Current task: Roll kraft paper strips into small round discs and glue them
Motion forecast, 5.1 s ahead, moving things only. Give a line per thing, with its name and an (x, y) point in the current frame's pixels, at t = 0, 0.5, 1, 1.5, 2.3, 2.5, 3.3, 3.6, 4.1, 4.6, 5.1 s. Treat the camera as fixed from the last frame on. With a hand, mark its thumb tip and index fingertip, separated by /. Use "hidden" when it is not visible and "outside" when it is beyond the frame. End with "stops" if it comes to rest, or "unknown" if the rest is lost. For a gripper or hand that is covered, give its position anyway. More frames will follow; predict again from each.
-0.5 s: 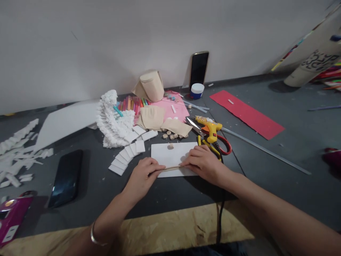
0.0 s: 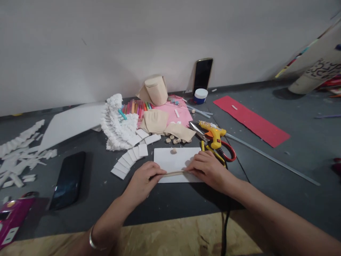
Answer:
folded kraft paper strip: (175, 173) (176, 173) (175, 174) (176, 175) (186, 149) (194, 142) (181, 182) (183, 180) (185, 179) (176, 175) (176, 179)
left hand: (162, 173)/(167, 174) (161, 176)/(167, 175) (163, 177)/(163, 179) (166, 176)/(164, 181) (182, 161)/(175, 160) (196, 158)/(186, 155) (177, 155)/(180, 155) (173, 152)/(178, 149) (182, 158)/(178, 157) (175, 154)/(174, 159) (184, 159)/(181, 163)
right hand: (189, 169)/(186, 172) (192, 170)/(186, 173) (193, 172)/(187, 173) (189, 173)/(191, 174) (198, 159)/(195, 136) (196, 147)/(196, 154) (173, 169)/(176, 175) (176, 168)/(174, 171) (181, 160)/(175, 169) (182, 161)/(186, 167) (182, 161)/(183, 158)

